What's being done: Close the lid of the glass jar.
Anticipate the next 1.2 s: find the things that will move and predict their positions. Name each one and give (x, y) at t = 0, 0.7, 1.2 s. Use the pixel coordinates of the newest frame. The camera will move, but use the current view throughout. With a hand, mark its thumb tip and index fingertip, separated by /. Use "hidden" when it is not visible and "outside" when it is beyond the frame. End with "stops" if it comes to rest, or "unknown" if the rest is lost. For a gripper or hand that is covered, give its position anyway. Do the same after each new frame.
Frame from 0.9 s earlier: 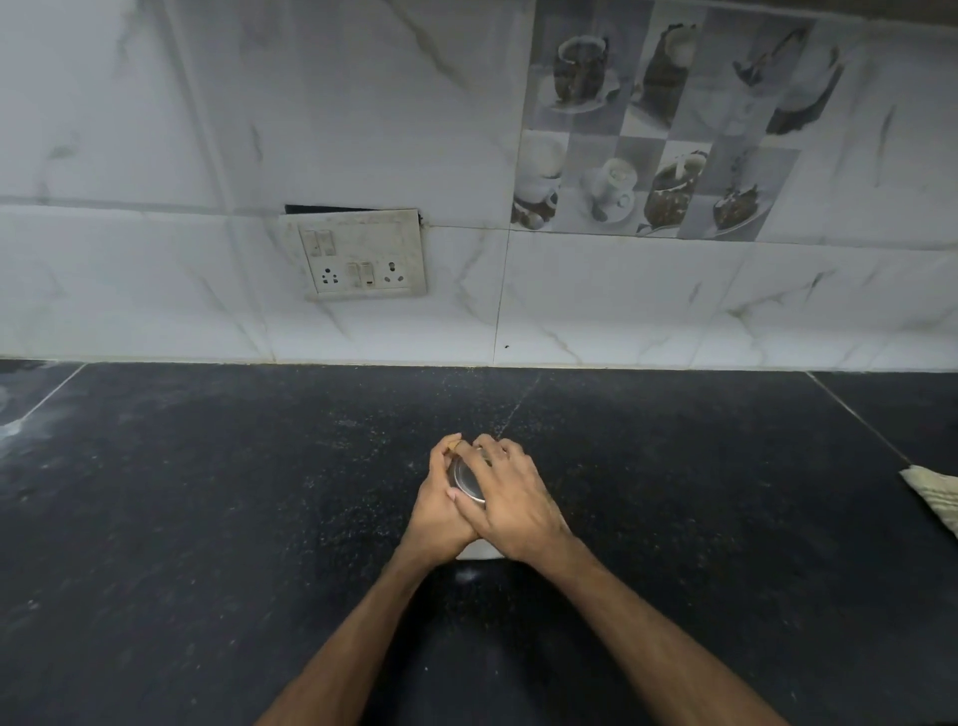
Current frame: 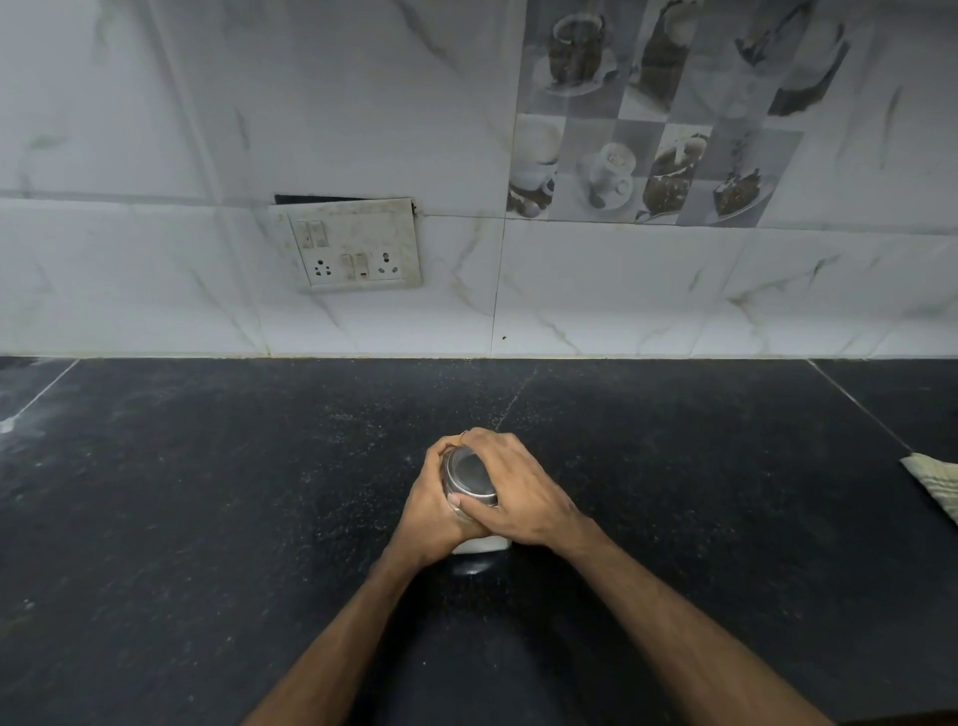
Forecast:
round metal jar lid: (473, 473) (475, 431) (465, 385)
glass jar with white contents: (477, 521) (472, 476) (466, 426)
left hand: (503, 525)/(467, 441) (482, 532)/(403, 440) (448, 478)/(380, 397)
right hand: (453, 494)/(459, 437) (448, 448)/(478, 397) (438, 403)/(465, 366)

